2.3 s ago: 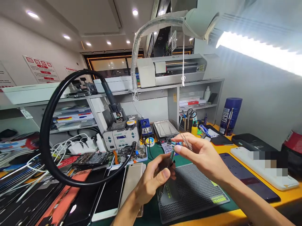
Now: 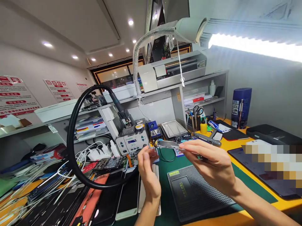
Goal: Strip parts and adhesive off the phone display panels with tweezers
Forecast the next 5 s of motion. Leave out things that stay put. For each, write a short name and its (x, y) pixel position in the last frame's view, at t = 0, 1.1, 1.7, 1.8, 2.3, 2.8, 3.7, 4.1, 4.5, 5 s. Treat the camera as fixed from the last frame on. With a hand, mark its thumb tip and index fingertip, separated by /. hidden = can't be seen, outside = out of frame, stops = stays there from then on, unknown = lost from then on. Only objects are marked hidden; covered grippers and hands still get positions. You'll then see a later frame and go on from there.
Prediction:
black phone display panel with silver patch: (168, 145) (153, 151) (156, 153) (157, 153) (158, 153) (159, 154) stops
metal tweezers: (199, 156) (183, 156) (186, 159) (187, 159) (187, 161) (189, 161) (189, 161) (190, 163) stops
left hand: (149, 153)/(151, 148) (142, 146)/(155, 143) (145, 146)/(161, 144) (145, 146)/(161, 144) (147, 146)/(163, 145) (148, 147)/(164, 146) (149, 147)/(163, 145) (149, 146)/(165, 145) stops
right hand: (186, 152)/(179, 151) (179, 159)/(178, 162) (176, 161)/(177, 167) (176, 161)/(177, 169) (175, 162)/(179, 171) (176, 163)/(180, 171) (176, 162)/(179, 172) (176, 165)/(180, 173) (175, 167)/(182, 174) (176, 165)/(183, 177)

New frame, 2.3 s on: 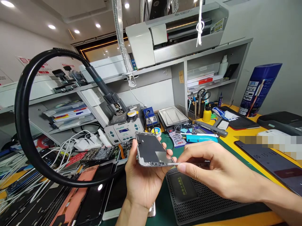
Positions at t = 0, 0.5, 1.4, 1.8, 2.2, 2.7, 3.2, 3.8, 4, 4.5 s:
black phone display panel with silver patch: (152, 149) (154, 150) (154, 149) (155, 150) (155, 150) (156, 150) (153, 148) (161, 151) (163, 152) (167, 153)
metal tweezers: (194, 164) (197, 164) (197, 163) (197, 166) (197, 166) (199, 167) (196, 155) (199, 162) hidden hidden
left hand: (138, 139)/(159, 138) (139, 141)/(161, 139) (141, 141)/(160, 139) (141, 140)/(162, 139) (141, 140)/(163, 138) (142, 139)/(164, 138) (140, 141)/(158, 138) (142, 139)/(162, 147) (145, 138)/(167, 150) (176, 191)/(158, 155)
right hand: (177, 165)/(182, 177) (178, 166)/(183, 177) (178, 165)/(181, 177) (177, 169)/(182, 179) (177, 171)/(185, 180) (178, 170)/(186, 184) (182, 153)/(178, 158) (182, 167)/(176, 163) unknown

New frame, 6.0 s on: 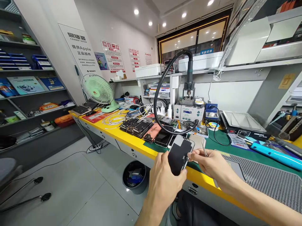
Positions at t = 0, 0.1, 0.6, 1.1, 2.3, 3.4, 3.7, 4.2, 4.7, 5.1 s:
black phone display panel with silver patch: (179, 155) (176, 154) (140, 137) (152, 128) (152, 133) stops
metal tweezers: (209, 165) (207, 162) (235, 154) (240, 155) (242, 154) (241, 153) (240, 154) (240, 154) stops
left hand: (183, 168)/(171, 151) (178, 166)/(167, 150) (142, 144)/(135, 142) (152, 133)/(148, 131) (155, 134)/(152, 131) (146, 127)/(143, 126) (143, 127)/(141, 125) (143, 124)/(141, 122) (140, 123)/(139, 123) (149, 128)/(147, 128)
right hand: (187, 153)/(194, 160) (186, 152)/(191, 160) (214, 140)/(219, 155) (219, 141)/(224, 154) (221, 140)/(225, 153) stops

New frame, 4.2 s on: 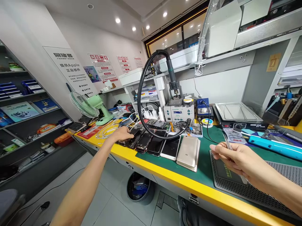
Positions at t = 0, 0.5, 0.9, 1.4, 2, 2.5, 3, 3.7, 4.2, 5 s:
left hand: (133, 133)/(132, 132) (129, 133)/(128, 133) (138, 138)/(137, 137) (145, 140)/(143, 137) (145, 141)/(143, 138) (146, 140)/(144, 137) (146, 140)/(144, 137) (145, 142)/(144, 138) (144, 144)/(142, 140) (144, 149)/(140, 142)

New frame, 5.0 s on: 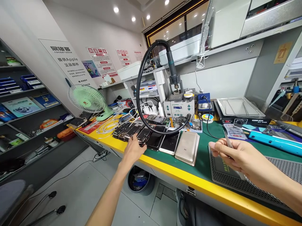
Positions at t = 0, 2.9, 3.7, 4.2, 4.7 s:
metal tweezers: (234, 153) (233, 152) (233, 151) (243, 133) (255, 119)
phone display panel with red-stamped sticker: hidden (132, 132) (126, 133) (208, 136) (225, 132)
left hand: (143, 143)/(139, 137) (133, 131)/(132, 128) (123, 142)/(125, 137) (210, 157)/(199, 132) (219, 110)/(250, 125)
right hand: (209, 140)/(216, 155) (211, 138)/(216, 154) (212, 138)/(220, 156) (223, 130)/(222, 137) (235, 116)/(229, 116)

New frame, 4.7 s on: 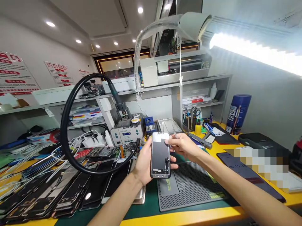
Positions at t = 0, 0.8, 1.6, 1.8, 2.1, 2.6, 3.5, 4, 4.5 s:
metal tweezers: (176, 136) (207, 137) (199, 166) (198, 168) (206, 157) (179, 158) (180, 157) (180, 157) hidden
phone display panel with red-stamped sticker: (160, 154) (158, 160) (158, 161) (157, 160) (155, 158) (151, 148) (158, 153) (158, 147) (150, 142)
small metal phone component: hidden hidden hidden hidden hidden hidden hidden (177, 134) (168, 142)
left hand: (153, 136)/(171, 144) (149, 145)/(170, 156) (151, 146)/(169, 154) (152, 145)/(168, 147) (149, 144)/(166, 151) (147, 138)/(150, 137) (155, 145)/(155, 141) (154, 144)/(152, 140) (155, 145)/(144, 135)
right hand: (164, 138)/(162, 138) (184, 130)/(172, 132) (171, 151)/(165, 143) (171, 154)/(166, 147) (176, 141)/(174, 138) (181, 158)/(181, 153) (182, 138)/(184, 135) (175, 133)/(176, 132) (162, 137)/(162, 140)

